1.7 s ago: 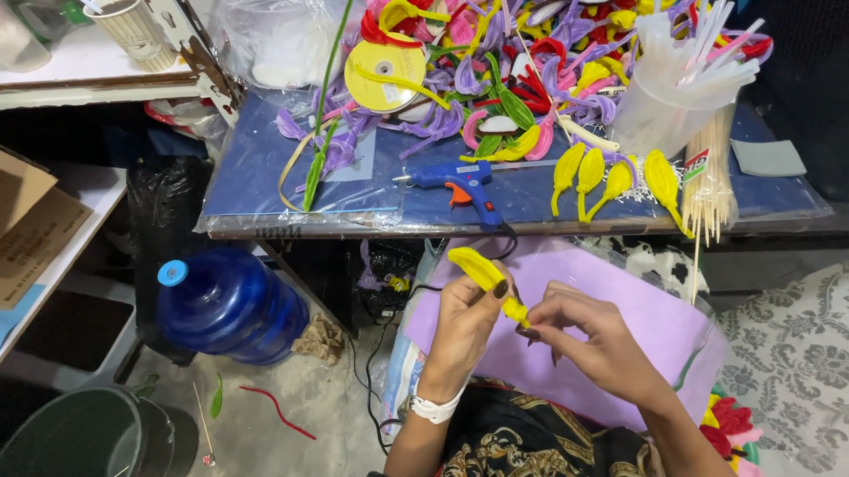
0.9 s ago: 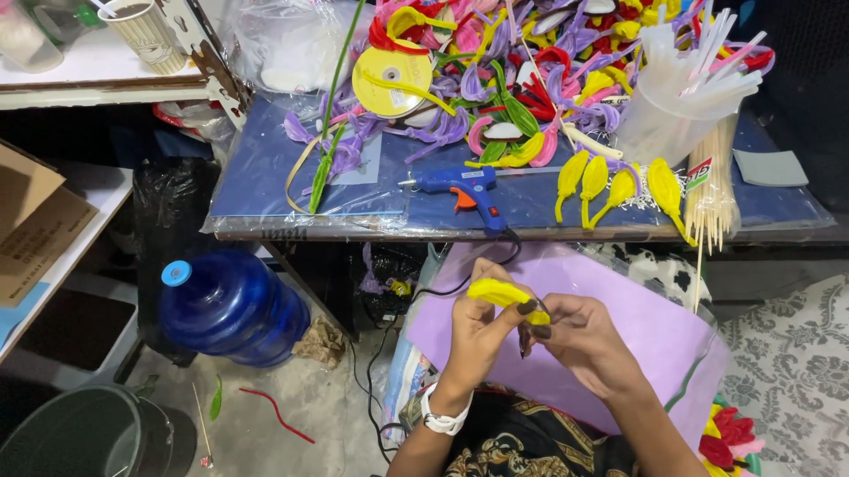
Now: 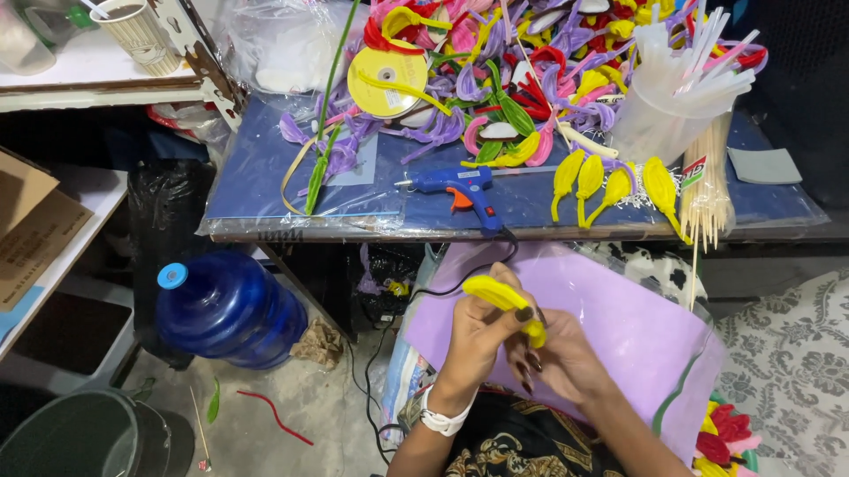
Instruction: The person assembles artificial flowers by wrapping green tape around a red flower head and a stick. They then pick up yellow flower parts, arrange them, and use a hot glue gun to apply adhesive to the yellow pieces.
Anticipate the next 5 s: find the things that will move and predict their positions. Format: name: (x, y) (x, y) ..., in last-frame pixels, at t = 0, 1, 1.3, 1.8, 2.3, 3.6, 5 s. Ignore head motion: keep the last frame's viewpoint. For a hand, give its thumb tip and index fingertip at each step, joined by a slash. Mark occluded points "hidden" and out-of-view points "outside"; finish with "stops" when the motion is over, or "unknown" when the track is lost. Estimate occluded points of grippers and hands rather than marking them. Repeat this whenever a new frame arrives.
yellow pipe-cleaner petal: (507, 298) (495, 294) (507, 278) (564, 299) (572, 301) (573, 316) (581, 317)
left hand: (531, 310)/(535, 310) (509, 277)/(513, 269) (525, 277)/(520, 279) (578, 301)/(575, 291) (556, 308)/(535, 292) (569, 323)/(580, 341) (571, 335)/(555, 315)
right hand: (529, 334)/(515, 343) (542, 397)/(553, 416) (597, 311)/(582, 329) (573, 319)/(608, 319) (597, 305)/(610, 293) (584, 315)/(597, 306) (591, 310)/(588, 303)

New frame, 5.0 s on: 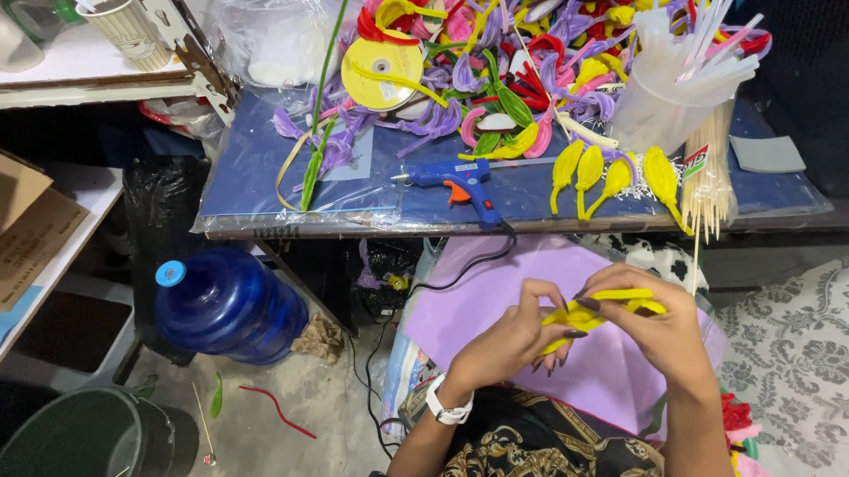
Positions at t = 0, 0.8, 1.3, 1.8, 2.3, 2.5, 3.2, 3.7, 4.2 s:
yellow pipe-cleaner petal: (581, 314) (559, 312) (559, 290) (558, 305) (569, 310) (569, 308) (591, 297) (594, 323) (622, 358)
left hand: (572, 332)/(555, 313) (565, 341)/(569, 336) (561, 312)/(575, 297) (560, 322)/(573, 316) (565, 329)/(581, 329) (565, 331)/(580, 327) (555, 314)/(591, 324) (546, 324)/(585, 358) (533, 347)/(610, 389)
right hand: (592, 307)/(589, 300) (586, 323)/(590, 305) (568, 338)/(560, 325) (552, 347)/(549, 333) (601, 329)/(603, 305) (604, 327)/(610, 312) (614, 328)/(621, 326) (619, 342)/(606, 335) (625, 346)/(618, 345)

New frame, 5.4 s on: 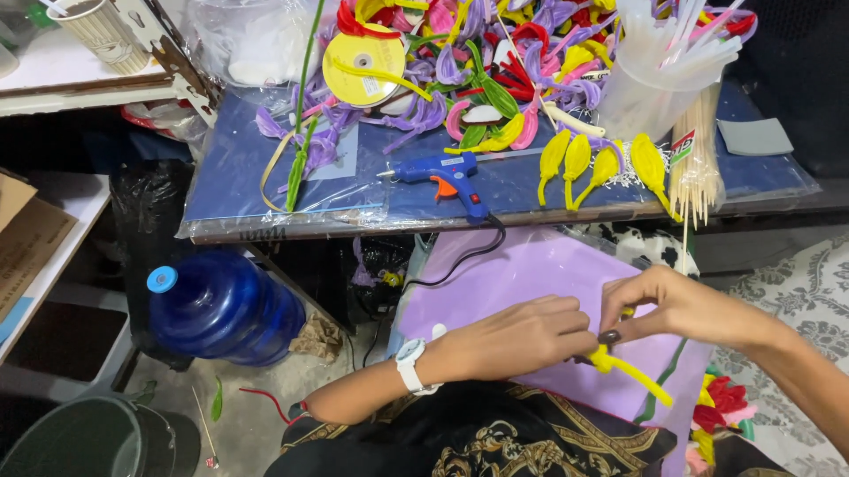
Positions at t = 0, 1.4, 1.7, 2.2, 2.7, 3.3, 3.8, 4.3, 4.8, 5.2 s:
yellow pipe-cleaner petal: (604, 359) (609, 331) (585, 267) (598, 300) (601, 272) (573, 279) (593, 305) (603, 306) (603, 295) (599, 309)
left hand: (579, 344)/(582, 348) (586, 327)/(594, 317) (564, 263)/(569, 262) (585, 302)/(595, 296) (600, 271)/(603, 264) (572, 282)/(585, 273) (589, 318)/(603, 307) (594, 309)/(602, 309) (590, 296)/(605, 295) (590, 309)/(603, 311)
right hand: (610, 339)/(603, 346) (599, 311)/(600, 316) (582, 297)/(580, 298) (610, 281)/(598, 299) (610, 276)/(600, 279) (589, 313)/(591, 299) (604, 324)/(584, 302) (615, 309)/(604, 302) (625, 310)/(627, 312) (627, 326)/(623, 310)

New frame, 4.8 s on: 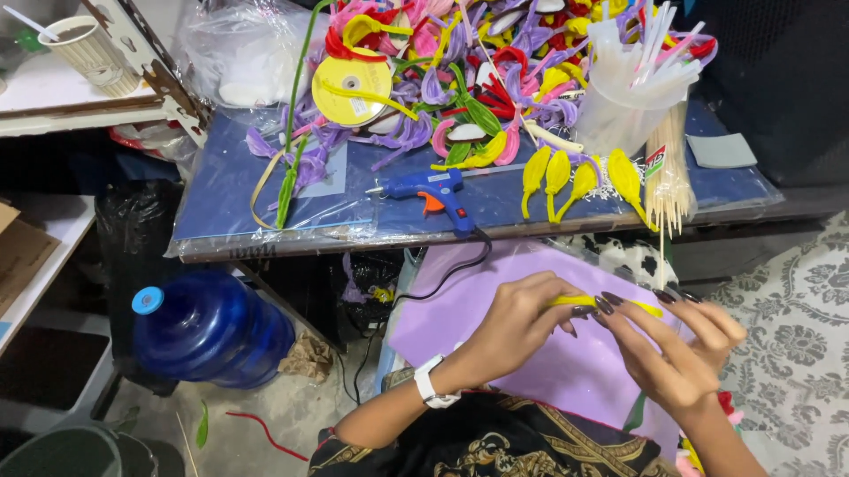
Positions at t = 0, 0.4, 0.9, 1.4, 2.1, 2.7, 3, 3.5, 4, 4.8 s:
yellow pipe-cleaner petal: (586, 302) (584, 316) (597, 345) (620, 304) (605, 340) (625, 364) (604, 353) (612, 356) (627, 365) (612, 356)
left hand: (574, 304)/(589, 302) (575, 316)/(587, 317) (579, 316)/(573, 330) (588, 308)/(597, 239) (584, 360)/(573, 380) (606, 383)/(621, 390) (597, 378)/(593, 388) (598, 374)/(600, 395) (615, 377)/(610, 406) (609, 375)/(593, 391)
right hand: (608, 316)/(610, 319) (610, 332)/(606, 316) (606, 345)/(587, 353) (612, 343)/(600, 354) (593, 351)/(583, 344) (608, 365)/(593, 357) (604, 354)/(580, 331) (606, 356)/(602, 341) (626, 358)/(622, 356) (613, 327)/(604, 333)

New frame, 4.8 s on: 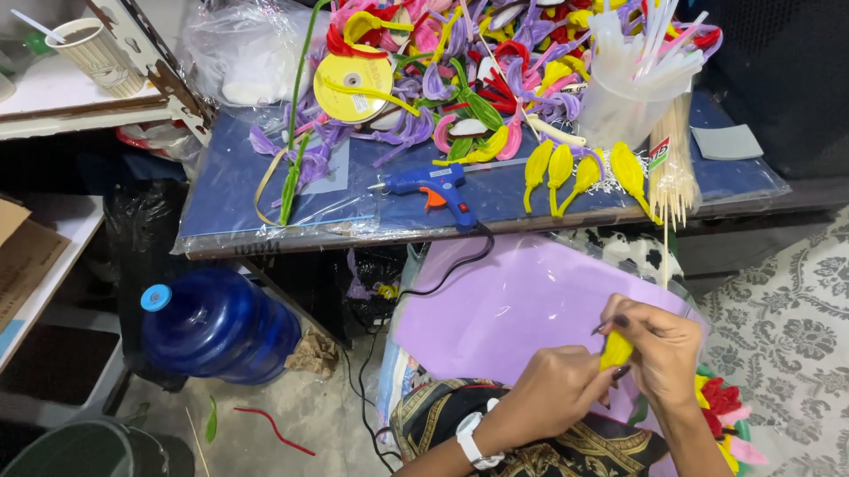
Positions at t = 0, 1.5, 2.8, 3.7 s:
yellow pipe-cleaner petal: (616, 351) (445, 259) (546, 308) (555, 320)
blue hot glue gun: (432, 186) (458, 146) (657, 359) (667, 365)
left hand: (613, 371)/(597, 387) (449, 263)/(430, 253) (540, 297)/(542, 265) (547, 310)/(550, 279)
right hand: (617, 322)/(607, 328) (449, 220)/(458, 182) (625, 369)/(628, 351) (638, 374)/(647, 361)

